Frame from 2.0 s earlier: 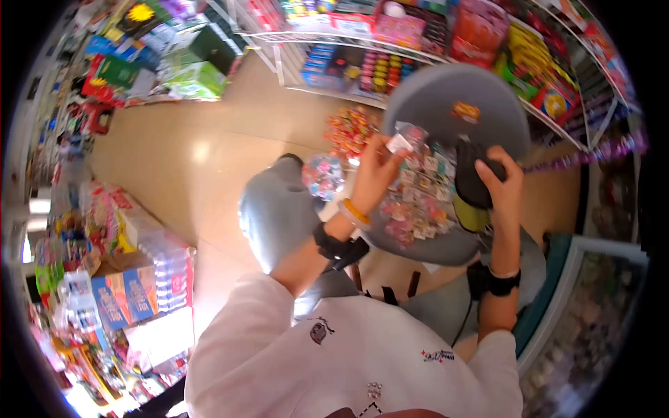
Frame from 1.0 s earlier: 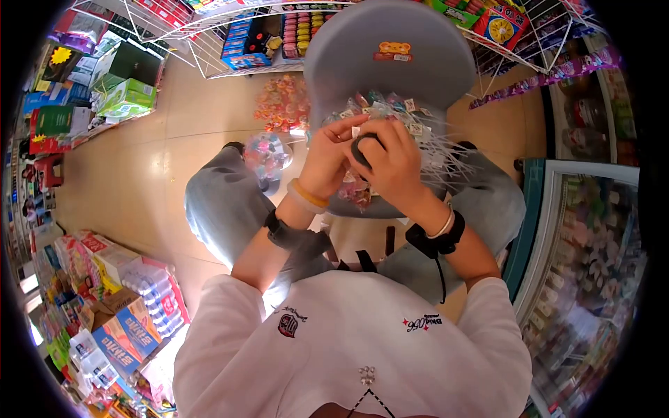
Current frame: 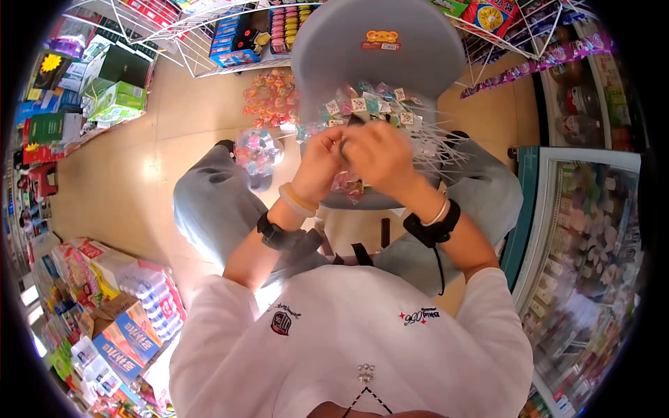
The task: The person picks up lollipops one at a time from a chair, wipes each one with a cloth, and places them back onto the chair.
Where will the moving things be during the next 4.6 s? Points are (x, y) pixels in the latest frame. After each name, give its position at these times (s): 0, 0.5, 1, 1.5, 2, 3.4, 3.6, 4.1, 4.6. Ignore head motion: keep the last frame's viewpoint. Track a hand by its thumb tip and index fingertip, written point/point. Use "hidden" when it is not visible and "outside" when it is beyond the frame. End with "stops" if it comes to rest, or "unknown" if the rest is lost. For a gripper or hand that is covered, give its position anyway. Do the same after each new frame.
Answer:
green and dark gray cloth: (350, 136) (408, 113) (405, 114) (380, 111) (353, 142) (418, 113) (418, 115) (419, 119) (411, 123)
wrapped pink-orange lollipop: (350, 129) (344, 121) (350, 112) (363, 136) hidden (224, 136) (228, 137) (248, 143) (243, 149)
left hand: (354, 141)/(362, 127) (350, 128)/(354, 116) (356, 134)/(365, 120) (366, 144)/(377, 135) (365, 144)/(375, 131) (226, 131)/(222, 133) (233, 134)/(225, 135) (249, 154)/(239, 140) (263, 143)/(265, 137)
right hand: (350, 146)/(360, 147) (418, 76)/(435, 86) (420, 75)/(434, 85) (379, 95)/(395, 92) (349, 141)/(366, 139) (430, 77)/(443, 88) unknown

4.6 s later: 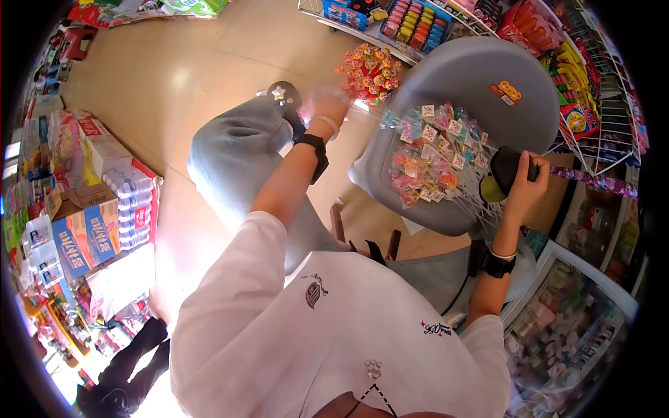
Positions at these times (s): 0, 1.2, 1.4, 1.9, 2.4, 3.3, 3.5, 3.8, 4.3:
green and dark gray cloth: (502, 173) (503, 174) (504, 174) (507, 177) (509, 177) (511, 178) (505, 183) (494, 155) (502, 181)
wrapped pink-orange lollipop: (317, 101) (334, 100) (335, 97) (313, 78) (329, 90) (328, 96) hidden hidden hidden
left hand: (340, 107)/(344, 102) (330, 103)/(331, 101) (329, 102)/(332, 99) (304, 78)/(311, 72) (326, 98)/(330, 84) (327, 102)/(324, 102) (334, 102)/(330, 100) (343, 108)/(336, 101) (430, 108)/(437, 85)
right hand: (526, 152)/(529, 164) (522, 153)/(528, 165) (523, 154)/(529, 166) (525, 155)/(530, 167) (525, 156)/(531, 166) (523, 156)/(530, 169) (511, 157)/(521, 161) (482, 163)/(490, 142) (513, 150)/(511, 150)

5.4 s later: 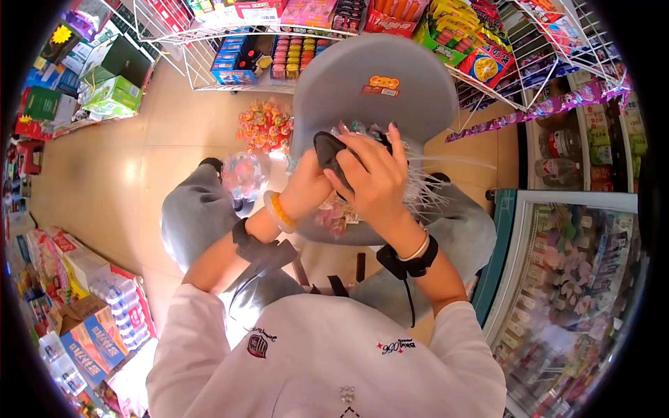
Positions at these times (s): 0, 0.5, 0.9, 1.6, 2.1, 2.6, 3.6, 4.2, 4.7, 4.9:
green and dark gray cloth: (332, 155) (437, 135) (385, 129) (410, 172) (405, 157) (467, 145) (470, 128) (353, 154) (408, 143) (494, 129)
wrapped teal lollipop: hidden (343, 141) (349, 146) (326, 140) (322, 144) (301, 131) (327, 142) (320, 145) (301, 133) (261, 107)
left hand: (344, 167)/(349, 147) (338, 140)/(350, 129) (343, 150)/(355, 145) (314, 140)/(327, 133) (311, 138)/(322, 134) (303, 140)/(304, 114) (325, 148)/(327, 131) (327, 152)/(334, 138) (298, 133)/(304, 119) (263, 111)/(267, 95)
right hand: (328, 170)/(341, 153) (448, 113)/(449, 106) (389, 146)/(395, 121) (390, 165)/(411, 159) (409, 156)/(413, 155) (476, 126)/(489, 124) (507, 128)/(512, 122) (355, 170)/(357, 134) (414, 144)/(416, 124) (503, 120)/(511, 118)

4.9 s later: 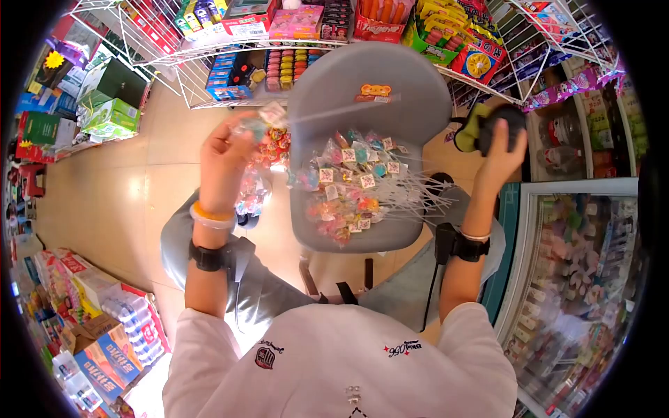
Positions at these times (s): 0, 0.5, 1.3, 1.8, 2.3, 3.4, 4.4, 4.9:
green and dark gray cloth: (489, 129) (334, 174) (443, 135) (433, 137) (421, 139) (324, 158) (358, 167) (352, 138)
wrapped teal lollipop: (253, 129) (224, 141) (194, 156) (216, 162) (241, 173) hidden hidden hidden
left hand: (255, 133)/(258, 115) (345, 192)/(348, 172) (199, 158)/(196, 147) (218, 163)/(216, 161) (239, 177)/(237, 169) (302, 150)/(307, 141) (275, 131)/(283, 124) (274, 136)/(275, 113)
right hand: (498, 119)/(506, 116) (335, 182)/(337, 151) (458, 124)/(460, 117) (446, 123)/(453, 117) (431, 130)/(433, 122) (409, 130)/(374, 131) (435, 138)/(431, 115) (418, 152)/(420, 116)

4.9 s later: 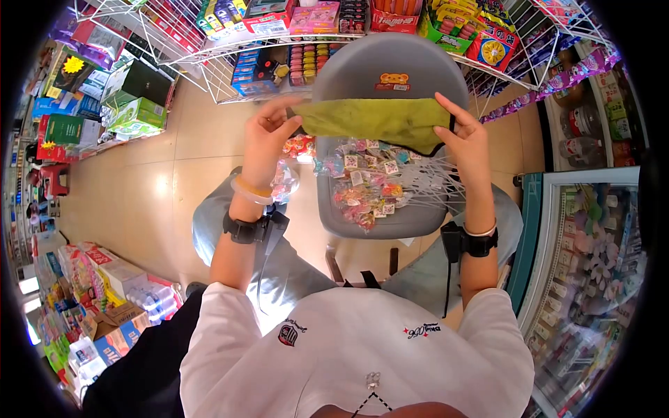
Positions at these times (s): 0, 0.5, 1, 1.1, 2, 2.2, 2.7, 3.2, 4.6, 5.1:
green and dark gray cloth: (372, 121) (373, 134) (363, 136) (370, 137) (474, 128) (474, 128) (376, 169) (397, 165) (392, 171) (375, 173)
wrapped pink lollipop: hidden hidden hidden hidden (355, 137) (345, 135) (346, 153) (325, 142) (367, 175) (352, 141)
left hand: (299, 121)/(300, 100) (296, 114)/(302, 111) (355, 146)/(351, 122) (362, 161)/(364, 137) (357, 149)/(352, 132) (352, 139)/(346, 129) (356, 156)/(357, 141) (319, 141)/(328, 132) (363, 176)/(367, 167) (347, 146)/(350, 134)
right hand: (435, 133)/(435, 99) (441, 119)/(441, 115) (410, 134)/(389, 128) (417, 128)/(386, 130) (502, 108)/(471, 82) (509, 115)/(480, 86) (366, 189)/(378, 125) (388, 164)/(410, 150) (402, 137)/(385, 137) (370, 160)/(374, 127)

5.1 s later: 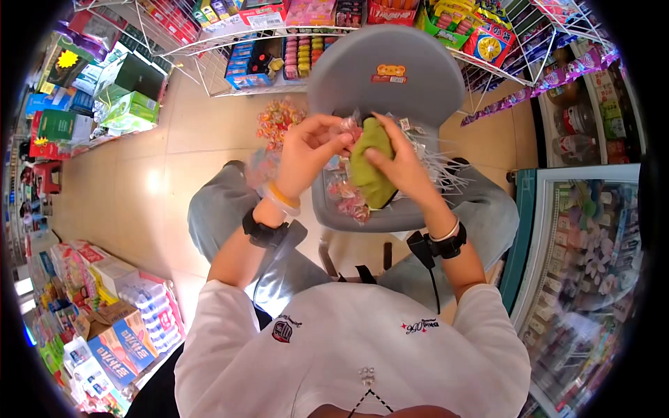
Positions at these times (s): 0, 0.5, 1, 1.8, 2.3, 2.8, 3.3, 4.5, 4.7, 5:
green and dark gray cloth: (372, 163) (366, 168) (369, 174) (374, 198) (388, 177) (433, 165) (406, 170) (395, 176) (406, 168) (419, 167)
wrapped pink lollipop: (349, 130) (341, 137) (341, 141) (349, 162) (314, 143) (218, 109) (232, 109) (254, 154) hidden hidden
left hand: (344, 135)/(347, 123) (350, 141)/(348, 132) (351, 145)/(347, 141) (352, 164)/(350, 162) (310, 137)/(315, 136) (222, 106)/(224, 104) (236, 107)/(231, 105) (253, 159)/(253, 156) (262, 171)/(260, 169) (271, 142)/(269, 125)
right hand: (367, 149)/(371, 117) (356, 163)/(364, 125) (359, 171)/(366, 128) (365, 196)/(372, 153) (381, 169)/(380, 141) (431, 147)/(431, 132) (406, 156)/(407, 141) (394, 165)/(397, 145) (404, 158)/(408, 137) (412, 158)/(412, 136)

